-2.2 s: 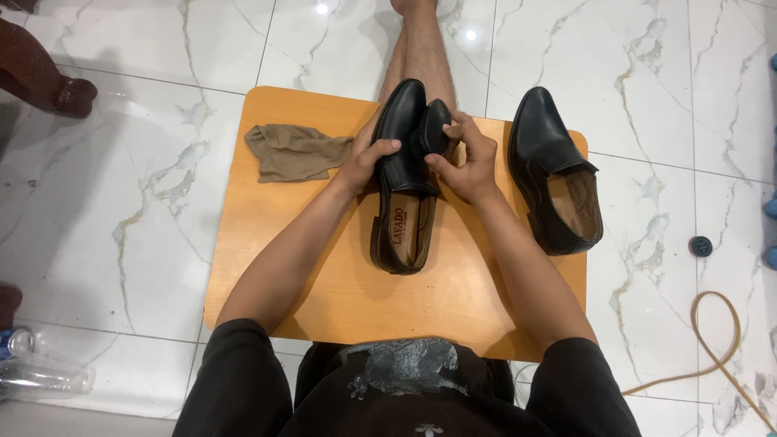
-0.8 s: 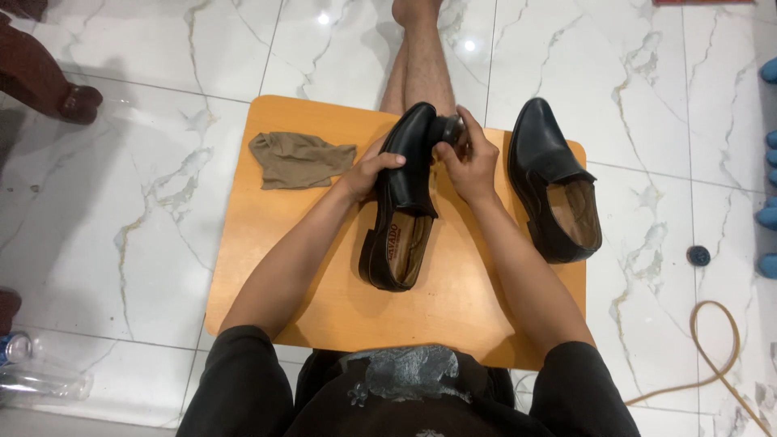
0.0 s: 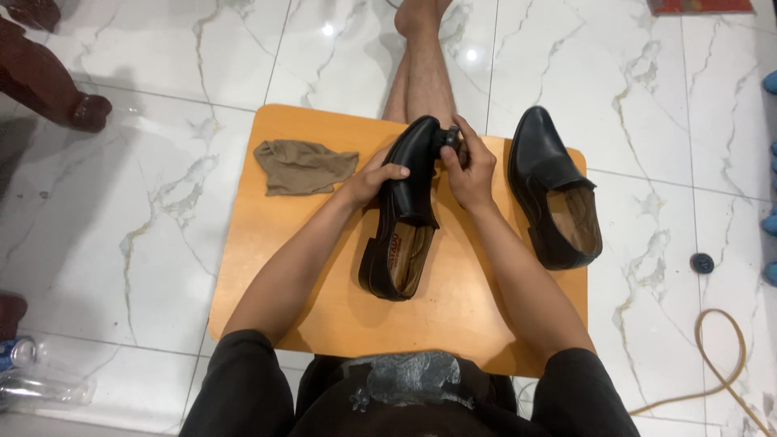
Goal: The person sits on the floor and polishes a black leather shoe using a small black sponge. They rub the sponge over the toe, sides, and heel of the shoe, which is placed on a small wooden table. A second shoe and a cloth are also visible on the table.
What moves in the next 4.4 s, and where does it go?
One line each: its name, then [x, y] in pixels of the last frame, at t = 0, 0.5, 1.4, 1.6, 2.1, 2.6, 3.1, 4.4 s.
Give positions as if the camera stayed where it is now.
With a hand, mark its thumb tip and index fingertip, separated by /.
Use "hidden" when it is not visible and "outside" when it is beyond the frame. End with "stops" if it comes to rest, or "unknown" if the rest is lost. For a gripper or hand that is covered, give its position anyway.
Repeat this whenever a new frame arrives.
black leather shoe: [404, 208] [403, 205] [403, 207] [402, 210] [402, 212] [398, 210] [399, 208] [401, 185]
small black polishing sponge: [450, 142] [436, 156] [435, 158] [433, 159] [452, 142] [444, 146] [434, 156] [432, 170]
left hand: [403, 171]/[420, 146] [401, 169]/[417, 146] [403, 171]/[417, 147] [403, 170]/[419, 145] [404, 170]/[421, 144] [398, 172]/[414, 149] [401, 168]/[419, 140] [394, 162]/[403, 126]
right hand: [443, 151]/[452, 118] [425, 180]/[442, 125] [419, 179]/[442, 131] [419, 179]/[445, 134] [436, 155]/[460, 120] [428, 158]/[451, 124] [422, 177]/[442, 134] [434, 181]/[422, 147]

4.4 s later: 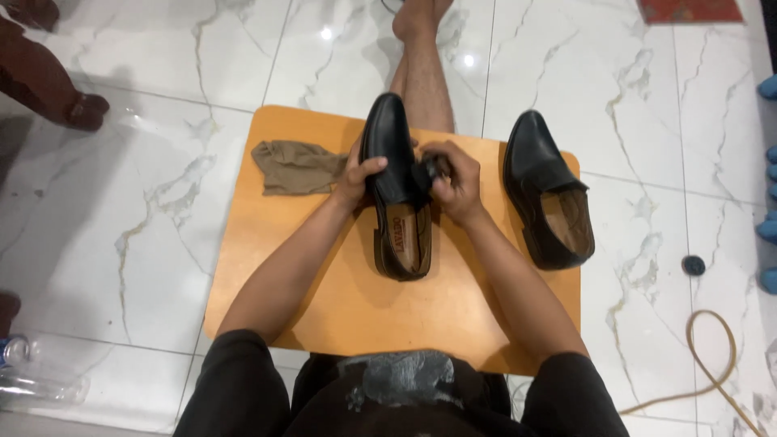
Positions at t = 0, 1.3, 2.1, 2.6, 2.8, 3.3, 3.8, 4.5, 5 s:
black leather shoe: [397, 186] [398, 185] [400, 186] [402, 188] [402, 188] [403, 192] [402, 197] [406, 203] [405, 208]
small black polishing sponge: [429, 171] [424, 162] [427, 151] [427, 150] [426, 149] [428, 146] [422, 158] [442, 143] [443, 139]
left hand: [390, 163]/[399, 127] [390, 161]/[394, 126] [395, 159]/[397, 124] [396, 161]/[398, 128] [398, 161]/[400, 127] [398, 162]/[403, 127] [397, 166]/[407, 131] [402, 168]/[414, 140] [398, 162]/[412, 137]
right hand: [430, 181]/[419, 148] [426, 178]/[422, 136] [420, 159]/[427, 128] [423, 164]/[430, 130] [423, 163]/[429, 128] [425, 160]/[432, 127] [421, 168]/[428, 148] [442, 148]/[450, 135] [447, 140]/[451, 132]

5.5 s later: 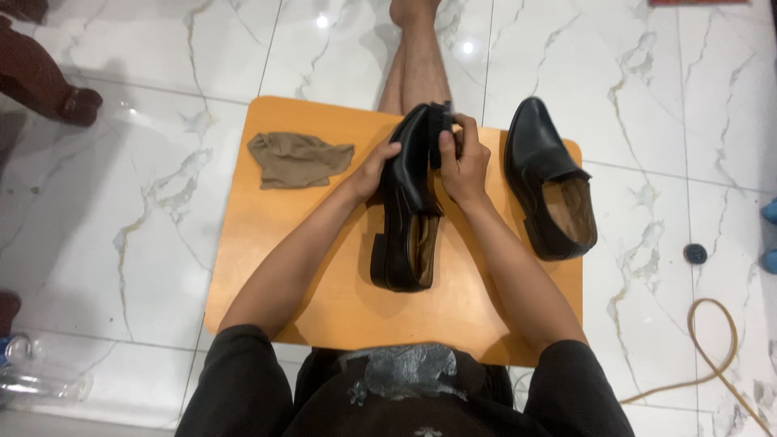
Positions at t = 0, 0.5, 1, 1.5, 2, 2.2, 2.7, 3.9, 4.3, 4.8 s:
left hand: [396, 147]/[412, 124] [397, 146]/[418, 116] stops
right hand: [447, 135]/[449, 120] [437, 160]/[441, 127] [432, 155]/[443, 112] [430, 156]/[447, 111] [425, 149]/[449, 110] [430, 147]/[449, 111] [428, 147]/[447, 110] [430, 146]/[449, 111] [428, 141]/[451, 105] [427, 140]/[448, 105]

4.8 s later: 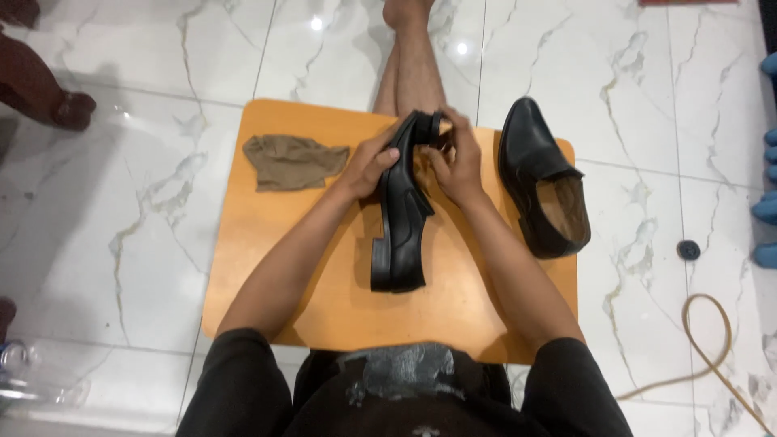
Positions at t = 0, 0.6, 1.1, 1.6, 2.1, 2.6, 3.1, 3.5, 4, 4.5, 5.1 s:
small black polishing sponge: [427, 129] [430, 134] [429, 134] [428, 135] [426, 136] [423, 137] [425, 138] stops
right hand: [422, 142]/[442, 107] [423, 147]/[443, 113] [420, 148]/[443, 114] [418, 149]/[443, 113] [417, 149]/[439, 111] [417, 148]/[438, 109] [446, 150]/[430, 114] [424, 151]/[427, 122] stops

